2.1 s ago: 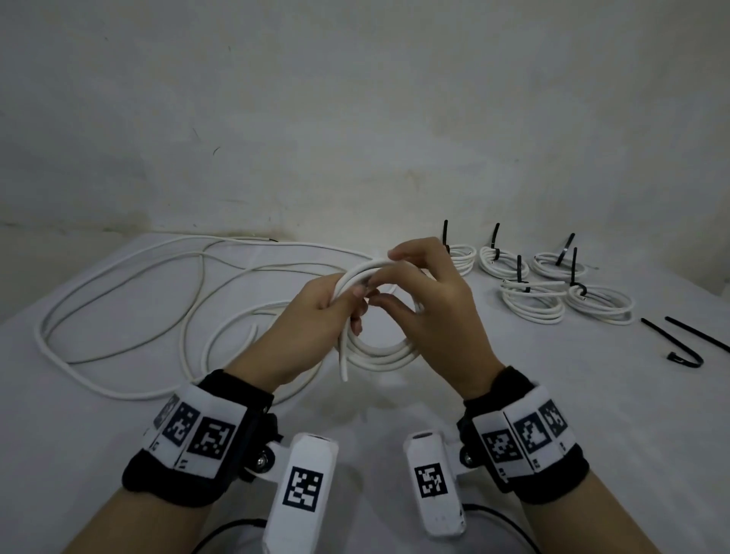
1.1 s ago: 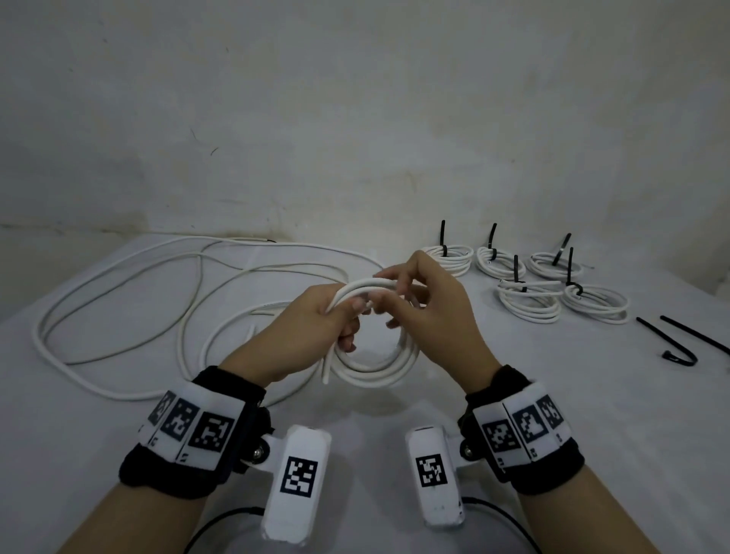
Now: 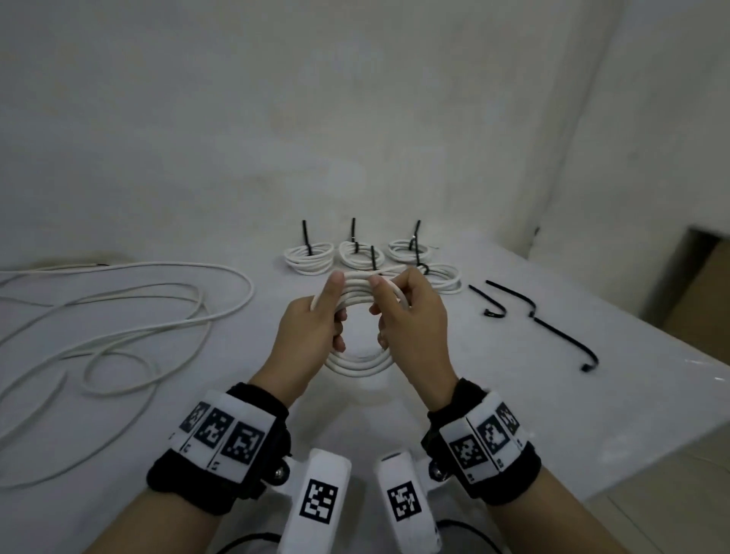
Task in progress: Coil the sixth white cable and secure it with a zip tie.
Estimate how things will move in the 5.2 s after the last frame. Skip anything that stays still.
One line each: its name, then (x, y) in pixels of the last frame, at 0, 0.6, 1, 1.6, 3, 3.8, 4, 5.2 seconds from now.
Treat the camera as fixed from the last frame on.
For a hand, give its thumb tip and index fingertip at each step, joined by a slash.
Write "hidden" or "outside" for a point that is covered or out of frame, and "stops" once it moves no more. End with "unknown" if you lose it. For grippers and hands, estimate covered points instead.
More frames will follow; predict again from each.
white cable: (358, 326) (387, 354) (371, 376) (212, 393) (202, 401) (199, 413) (204, 413) (206, 413)
black zip tie: (568, 340) (556, 334) (484, 274) (219, 330) (201, 359) (206, 373) (214, 382) (226, 351)
left hand: (338, 266)/(346, 319) (365, 299)/(364, 347) (353, 318)/(352, 364) (203, 335)/(221, 354) (207, 346)/(225, 349) (226, 353)/(238, 361) (228, 356)/(244, 359) (241, 348)/(239, 335)
right hand: (375, 275)/(384, 299) (562, 344)/(583, 346) (490, 286)/(494, 281) (236, 341)/(237, 350) (241, 341)/(237, 331) (234, 349)/(232, 338) (233, 344)/(236, 345) (243, 318)/(251, 325)

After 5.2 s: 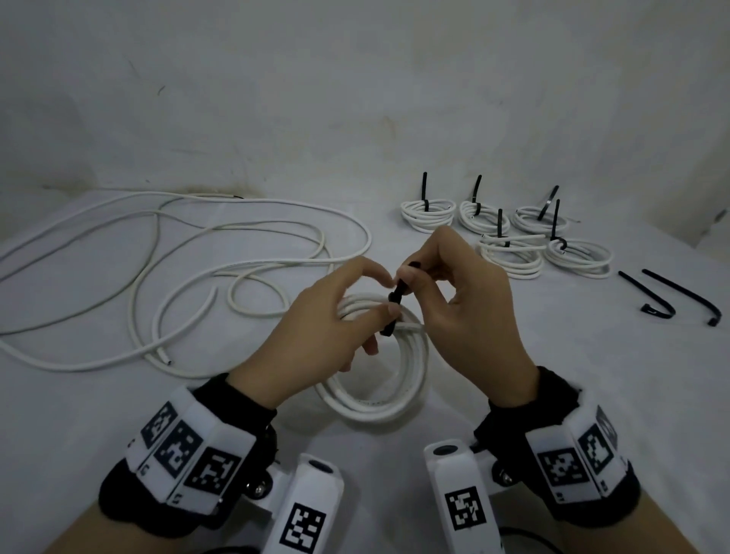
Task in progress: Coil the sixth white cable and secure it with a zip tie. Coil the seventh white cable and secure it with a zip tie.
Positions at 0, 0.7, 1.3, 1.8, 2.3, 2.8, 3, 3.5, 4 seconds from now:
white cable: (373, 359) (374, 340) (398, 325) (447, 279) (451, 251) (461, 253) (463, 251) (450, 246) (450, 246)
black zip tie: (397, 299) (381, 278) (403, 270) (447, 232) (443, 216) (445, 226) (448, 223) (444, 214) (444, 214)
white cable: (180, 286) (180, 286) (180, 286) (180, 286) (180, 286) (180, 286) (180, 286) (180, 286) (163, 243)
left hand: (399, 299)/(397, 284) (373, 275)/(389, 281) (375, 262)/(391, 303) (403, 242)/(419, 263) (414, 229)/(430, 235) (469, 264)/(439, 225) (468, 267)/(439, 225) (407, 230)/(399, 213) (272, 266)/(280, 262)
right hand: (405, 267)/(412, 276) (395, 257)/(385, 262) (424, 248)/(408, 292) (484, 244)/(472, 270) (484, 310)/(482, 289) (479, 308)/(479, 287) (478, 309)/(479, 287) (475, 300)/(473, 290) (432, 285)/(428, 287)

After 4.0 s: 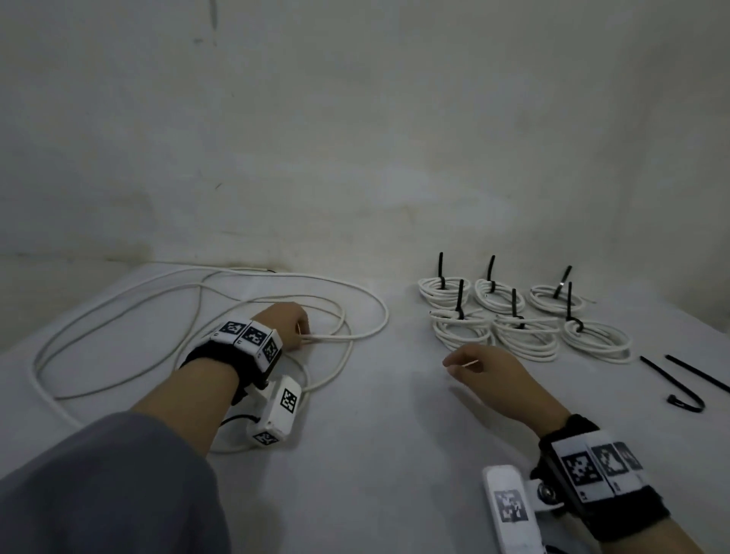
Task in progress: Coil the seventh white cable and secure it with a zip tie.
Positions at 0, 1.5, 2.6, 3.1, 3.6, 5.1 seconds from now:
white cable: (211, 326) (299, 296) (337, 316) (307, 279) (272, 288) (332, 301)
left hand: (298, 340)/(305, 336) (236, 192)/(234, 207) (303, 275)/(300, 312) (227, 238)/(235, 251) (207, 232)/(218, 257) (248, 243)/(247, 284)
right hand: (448, 367)/(443, 369) (344, 358)/(302, 327) (330, 263)/(344, 289) (377, 276)/(373, 267) (307, 342)/(272, 343) (349, 260)/(331, 279)

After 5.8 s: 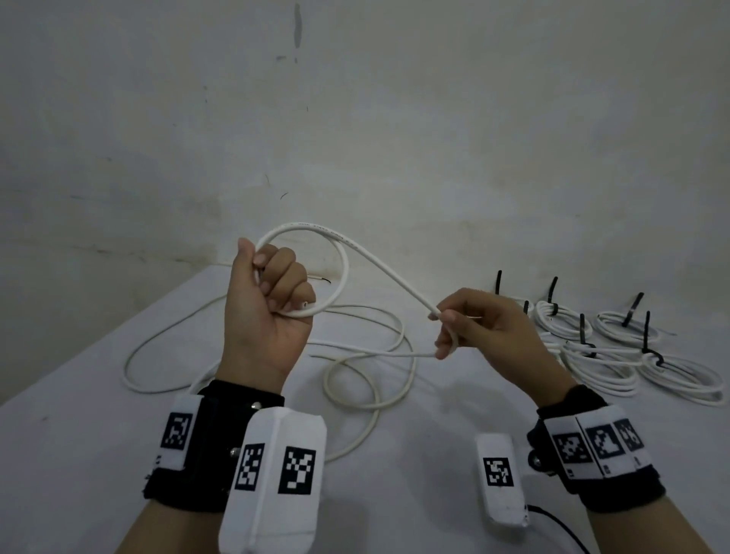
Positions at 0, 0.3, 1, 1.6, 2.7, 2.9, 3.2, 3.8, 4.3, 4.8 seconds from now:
white cable: (325, 280) (315, 277) (422, 370) (418, 337) (384, 310) (408, 359) (418, 352) (427, 347) (429, 339) (439, 338)
left hand: (246, 237)/(259, 266) (240, 236)/(262, 265) (419, 307)/(422, 350) (391, 272)/(382, 309) (370, 263)/(375, 310) (405, 301)/(412, 337) (398, 279)/(417, 322) (404, 288)/(404, 325) (387, 272)/(424, 321) (413, 331)/(431, 313)
right hand: (440, 311)/(437, 315) (440, 320)/(436, 322) (391, 360)/(436, 333) (482, 274)/(497, 291) (386, 379)/(381, 370) (391, 366)/(420, 345) (427, 298)/(416, 280) (430, 278)/(421, 273) (440, 280)/(422, 278) (450, 277)/(432, 275)

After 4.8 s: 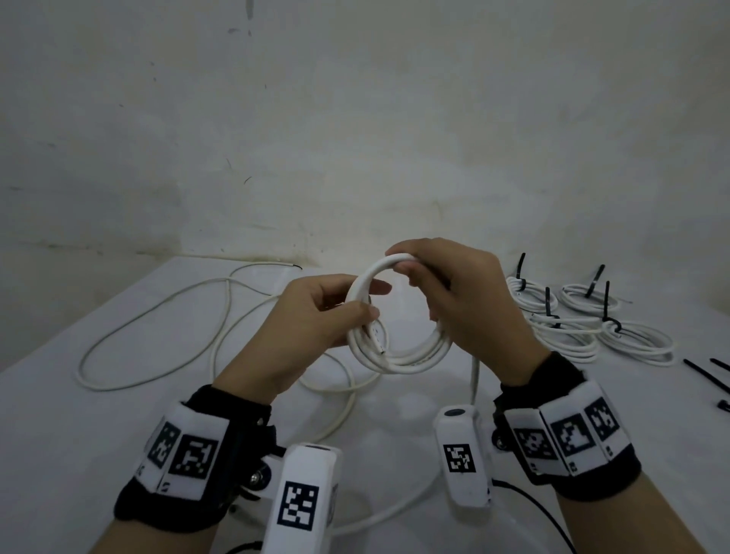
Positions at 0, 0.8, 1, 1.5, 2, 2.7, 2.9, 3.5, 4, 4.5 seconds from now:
white cable: (398, 314) (378, 338) (376, 335) (293, 275) (330, 294) (385, 339) (384, 337) (379, 323) (376, 314) (390, 321)
left hand: (373, 309)/(390, 290) (359, 262)/(349, 316) (358, 273)/(342, 314) (234, 230)/(245, 265) (326, 250)/(338, 280) (359, 260)/(377, 312) (385, 275)/(356, 313) (360, 266)/(351, 296) (339, 251)/(343, 292) (353, 253)/(350, 298)
right hand: (405, 252)/(390, 251) (372, 281)/(363, 285) (377, 272)/(390, 299) (435, 290)/(422, 284) (354, 334)/(351, 342) (399, 277)/(403, 276) (395, 271)/(390, 264) (420, 283)/(414, 289) (409, 265)/(401, 278) (431, 283)/(418, 289)

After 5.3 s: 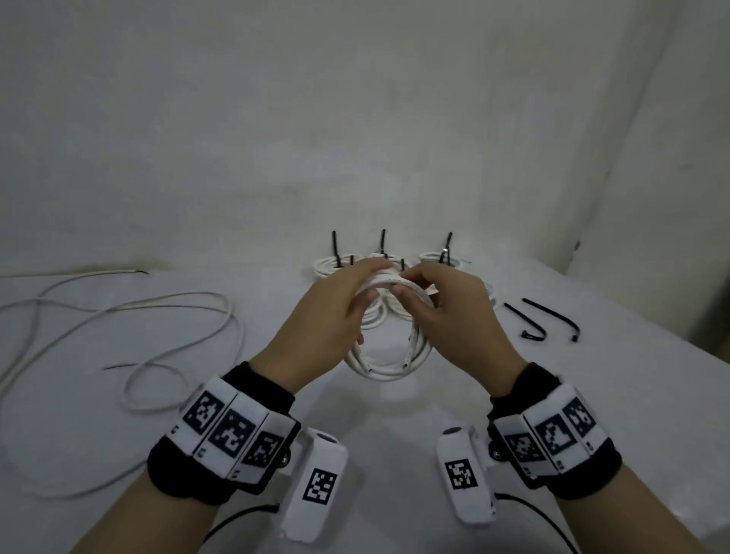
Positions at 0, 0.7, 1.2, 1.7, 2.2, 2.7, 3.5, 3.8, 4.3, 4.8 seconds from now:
white cable: (389, 327) (406, 342) (415, 327) (407, 332) (412, 346) (399, 345) (387, 346) (385, 344) (382, 351) (371, 350)
black zip tie: (527, 322) (524, 321) (465, 257) (440, 273) (431, 279) (421, 285) (412, 298) (408, 297) (406, 304) (397, 311)
left hand: (376, 285)/(396, 263) (404, 302)/(424, 296) (406, 284)/(424, 277) (414, 289)/(435, 283) (443, 305)/(434, 300) (428, 296)/(419, 295) (422, 298)/(416, 303) (419, 296)/(408, 304) (417, 296)/(408, 312) (411, 301)/(405, 312)
right hand: (396, 284)/(397, 289) (531, 314)/(544, 324) (465, 272)/(471, 269) (426, 288)/(426, 284) (420, 293)/(417, 288) (432, 278)/(430, 274) (415, 288)/(419, 279) (413, 291)/(415, 291) (411, 290)/(409, 275) (406, 286)/(408, 290)

